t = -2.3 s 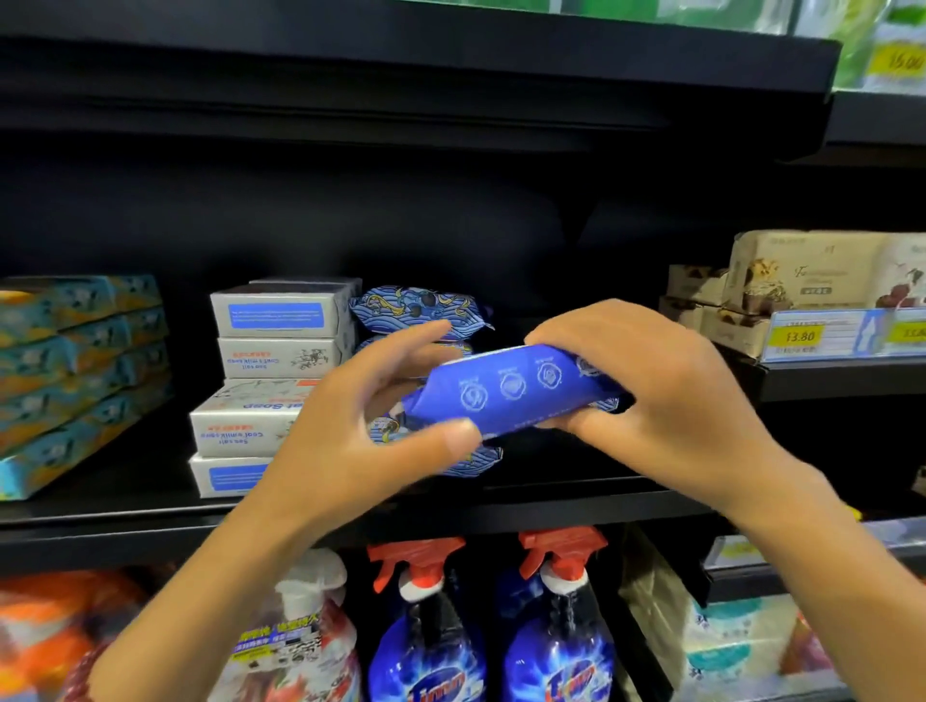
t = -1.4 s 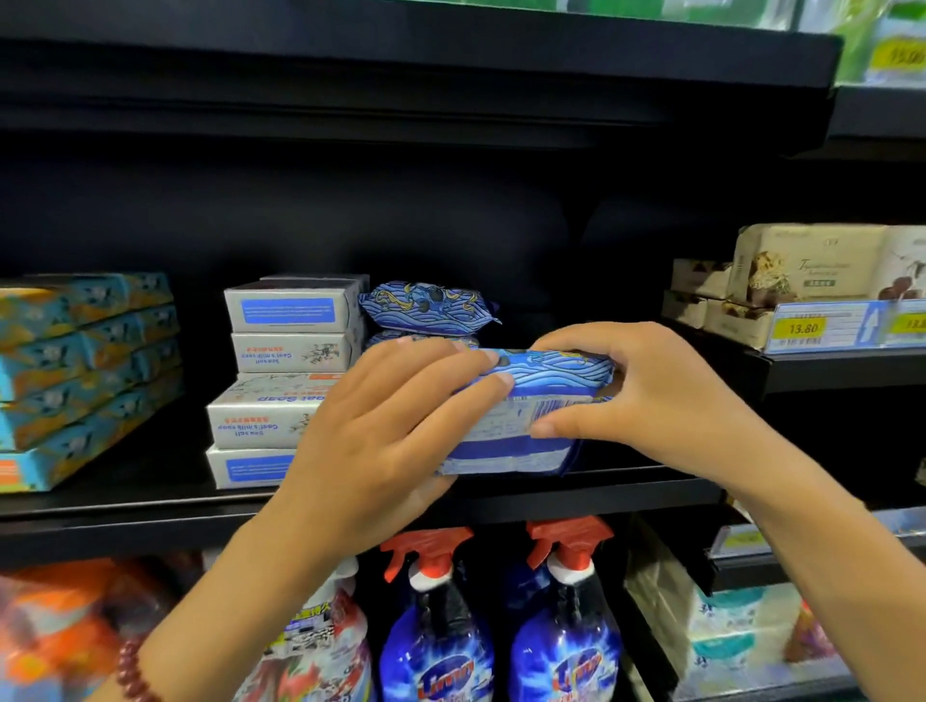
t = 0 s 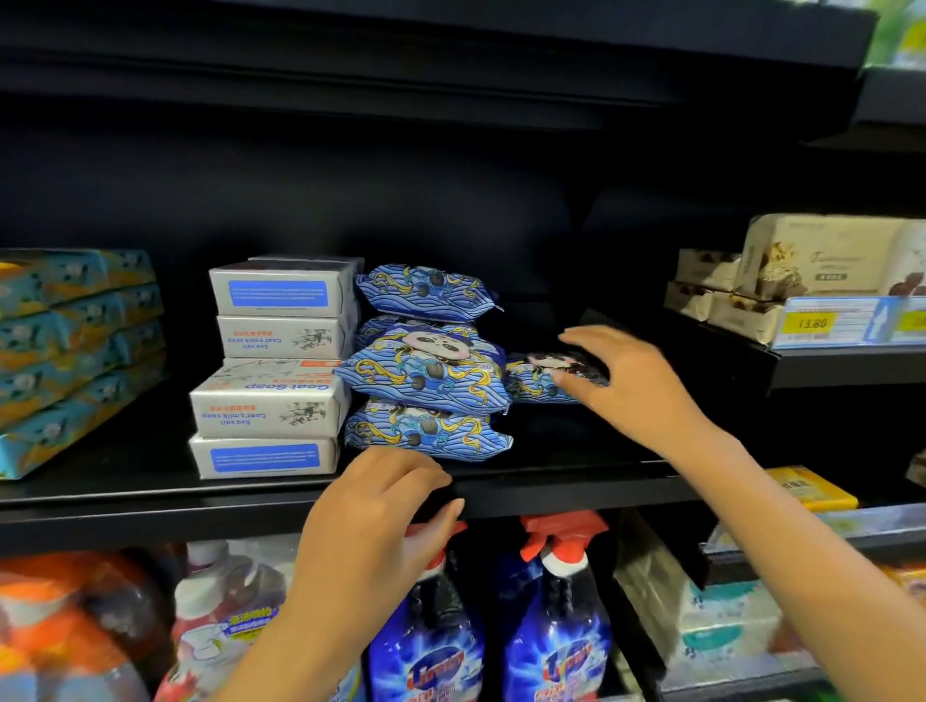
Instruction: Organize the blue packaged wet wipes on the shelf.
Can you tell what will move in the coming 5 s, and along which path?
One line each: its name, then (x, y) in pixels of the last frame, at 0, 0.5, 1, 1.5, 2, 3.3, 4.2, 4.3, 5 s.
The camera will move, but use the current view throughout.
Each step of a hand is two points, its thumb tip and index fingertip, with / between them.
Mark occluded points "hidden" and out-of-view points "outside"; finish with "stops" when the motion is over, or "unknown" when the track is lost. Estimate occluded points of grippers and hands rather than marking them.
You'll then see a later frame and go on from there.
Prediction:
blue panda wet wipes pack: (547, 378) (566, 391) (593, 386) (617, 397) (610, 418) (623, 437) (554, 393) (552, 389) (561, 388)
left hand: (459, 494)/(442, 481) (490, 496)/(474, 479) (524, 454)/(512, 423) (615, 437)/(600, 368) (650, 489)/(599, 356) (610, 518)/(591, 408) (471, 496)/(454, 480) (471, 496)/(454, 480) (457, 495)/(438, 480)
right hand: (549, 375)/(558, 331) (569, 394)/(577, 363) (588, 422)/(640, 340) (631, 477)/(654, 316) (680, 395)/(664, 381) (629, 454)/(653, 390) (552, 415)/(550, 368) (552, 408)/(547, 356) (432, 369)/(449, 300)

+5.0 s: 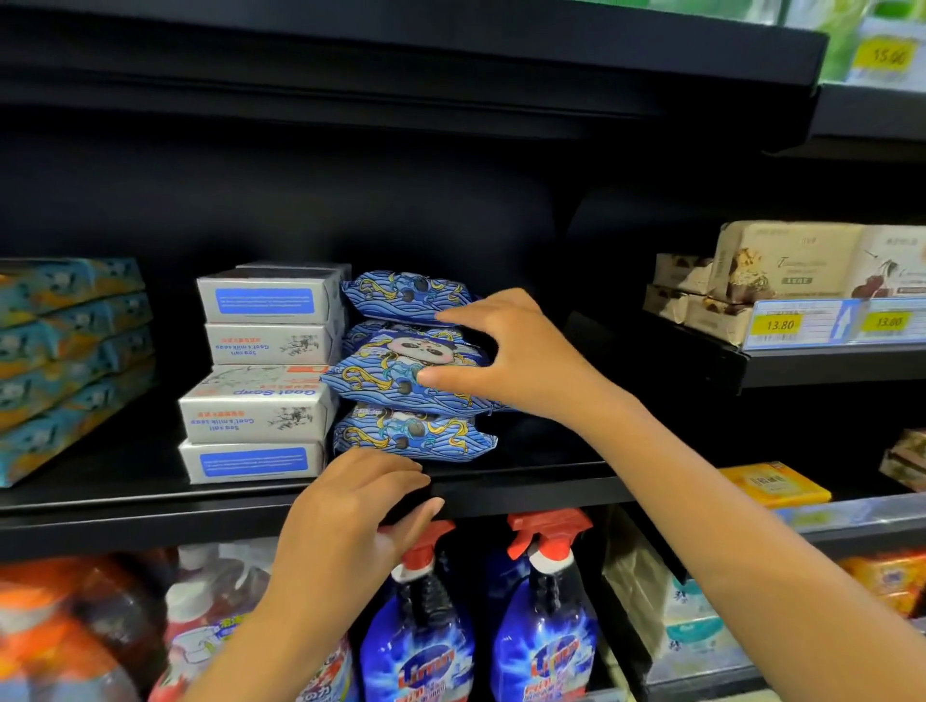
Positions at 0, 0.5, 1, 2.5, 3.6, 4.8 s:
blue panda wet wipes pack: (405, 373) (403, 370) (572, 359) (536, 347) (571, 356) (571, 356)
blue panda wet wipes pack: (414, 433) (414, 433) (434, 417) (461, 440) (587, 296) (570, 308)
left hand: (441, 494)/(424, 480) (437, 498)/(425, 484) (482, 442)/(454, 360) (528, 498)/(459, 409) (638, 334)/(579, 286) (483, 460)/(453, 425)
right hand: (416, 373)/(433, 306) (390, 401)/(419, 322) (550, 397)/(580, 322) (536, 375)/(534, 335) (587, 485)/(572, 429) (559, 452)/(561, 426)

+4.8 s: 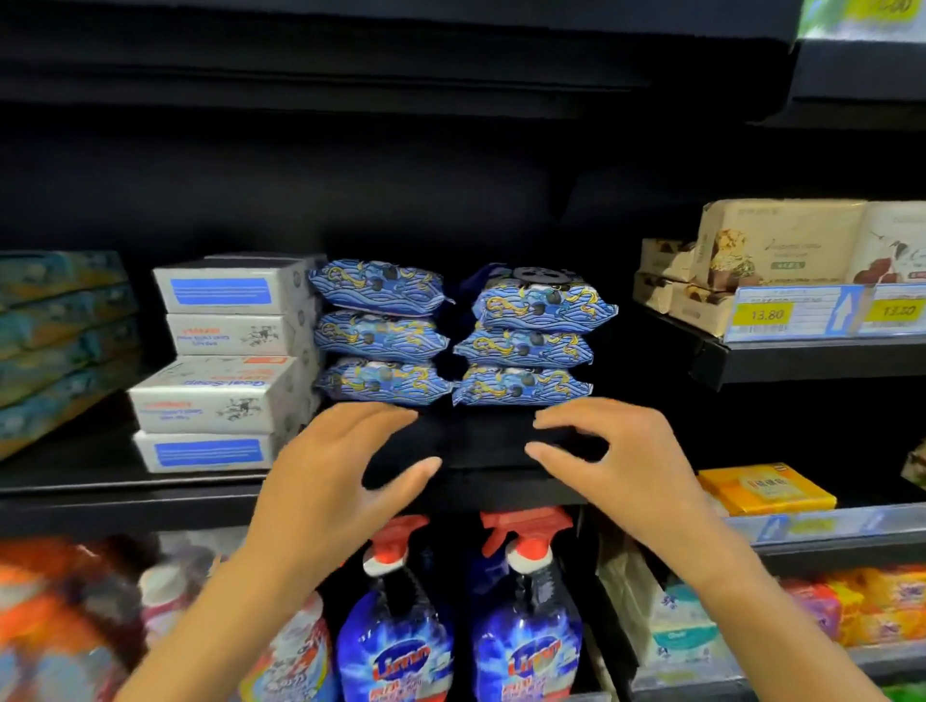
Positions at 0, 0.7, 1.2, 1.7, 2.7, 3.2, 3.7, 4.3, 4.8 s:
blue panda wet wipes pack: (379, 287) (372, 291) (365, 276) (552, 351) (538, 424) (521, 413) (546, 424) stops
blue panda wet wipes pack: (379, 336) (379, 336) (379, 336) (384, 339) (396, 285) (435, 274) (563, 348) (564, 365) (530, 370)
left hand: (435, 456)/(414, 419) (405, 490)/(388, 464) (405, 490)/(391, 468) (431, 368)/(400, 285) (417, 296)/(374, 282) (455, 296)/(400, 270) (580, 388)/(518, 353) (538, 396)/(520, 347) (402, 453)/(387, 435)
right hand: (520, 449)/(527, 422) (375, 328)/(387, 266) (367, 298)/(374, 242) (553, 392)/(569, 325) (542, 451)/(537, 392) (519, 408)/(514, 358) (583, 488)/(617, 421) (593, 486)/(617, 442) (553, 387)/(553, 397)

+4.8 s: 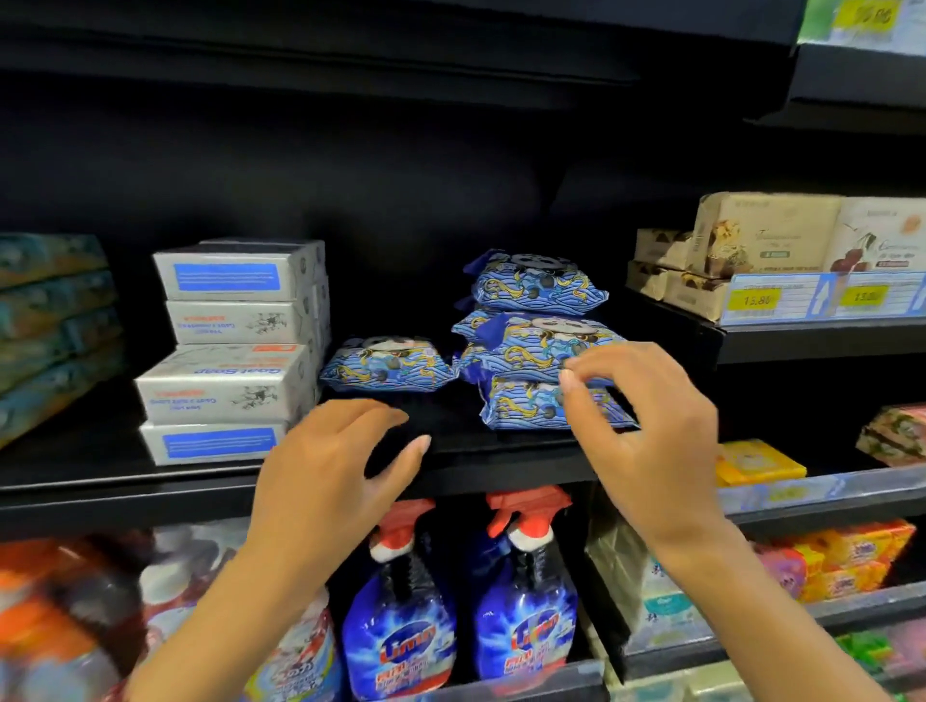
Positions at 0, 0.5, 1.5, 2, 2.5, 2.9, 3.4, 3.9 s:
blue panda wet wipes pack: (388, 365) (371, 364) (368, 365) (378, 326) (503, 212) (554, 270) (544, 296) (543, 298)
left hand: (423, 436)/(402, 420) (382, 474)/(364, 453) (382, 470)/(363, 449) (384, 472)/(365, 453) (455, 469)/(425, 445) stops
right hand: (575, 367)/(572, 378) (364, 383)/(382, 340) (354, 400)/(375, 335) (353, 335)/(390, 304) (483, 263)/(501, 188) (545, 312)/(541, 240) (535, 315)/(526, 249) (532, 321)/(532, 250)

